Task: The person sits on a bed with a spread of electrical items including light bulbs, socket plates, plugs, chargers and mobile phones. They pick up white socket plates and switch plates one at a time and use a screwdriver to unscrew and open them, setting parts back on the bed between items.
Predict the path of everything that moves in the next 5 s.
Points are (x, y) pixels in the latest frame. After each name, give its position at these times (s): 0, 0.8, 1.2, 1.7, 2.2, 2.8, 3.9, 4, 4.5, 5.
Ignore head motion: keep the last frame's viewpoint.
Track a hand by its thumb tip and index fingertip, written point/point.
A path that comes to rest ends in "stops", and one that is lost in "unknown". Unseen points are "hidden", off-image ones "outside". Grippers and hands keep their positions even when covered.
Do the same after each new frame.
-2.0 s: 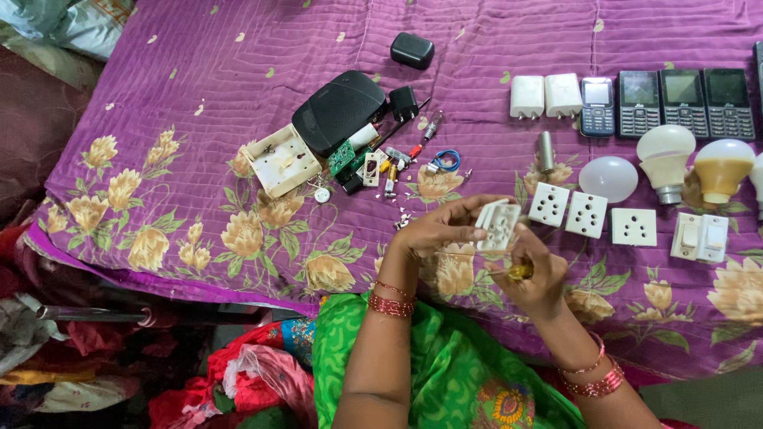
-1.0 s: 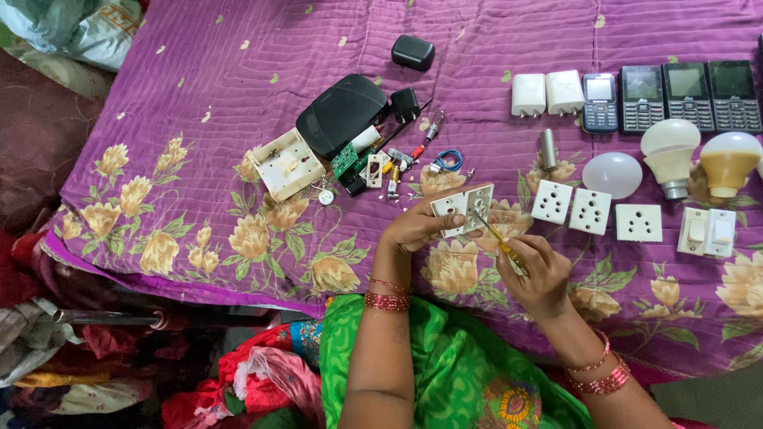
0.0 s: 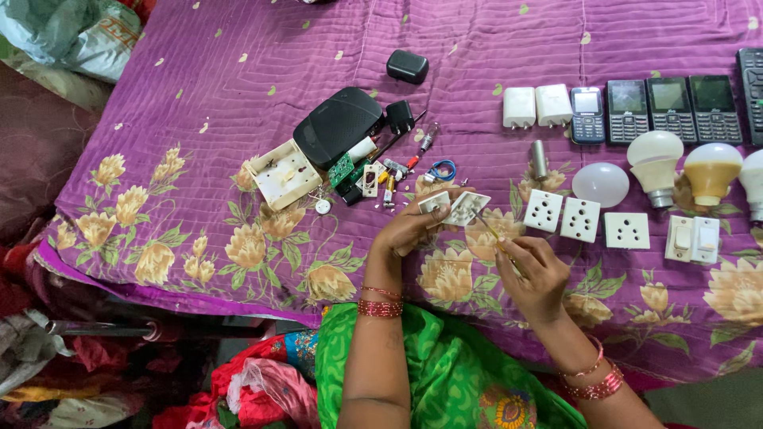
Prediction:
white socket back cover: (434, 204) (435, 200) (438, 202) (437, 199) (440, 199) hidden (419, 187) (418, 172) (391, 173) (399, 176)
left hand: (450, 209)/(463, 193) (454, 207)/(466, 188) (457, 209)/(469, 193) (454, 204)/(462, 191) (456, 206)/(466, 192) (449, 218)/(472, 187) (429, 207)/(412, 173) (424, 192)/(400, 156) (395, 181)/(381, 154) (411, 192)/(413, 168)

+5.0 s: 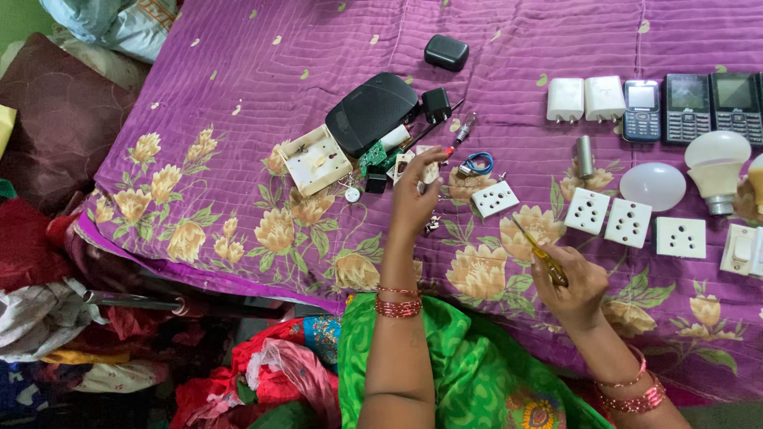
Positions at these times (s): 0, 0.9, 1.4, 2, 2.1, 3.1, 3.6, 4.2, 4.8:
yellow-handled screwdriver: (539, 251) (530, 246) (506, 231) hidden hidden (512, 238) stops
left hand: (439, 182)/(444, 158) (466, 172)/(462, 167) (449, 162)/(451, 152) (512, 239)/(522, 210) (513, 241)/(523, 213) (523, 221)/(531, 202) (535, 240)/(546, 227) (537, 237)/(540, 226) (421, 191)/(412, 182)
right hand: (534, 254)/(547, 244) (529, 251)/(536, 239) (521, 250)/(527, 222) (522, 248)/(524, 233) (520, 249)/(524, 234) (546, 242)/(555, 233) (548, 246)/(554, 239) (546, 245)/(548, 235) (528, 247)/(534, 241)

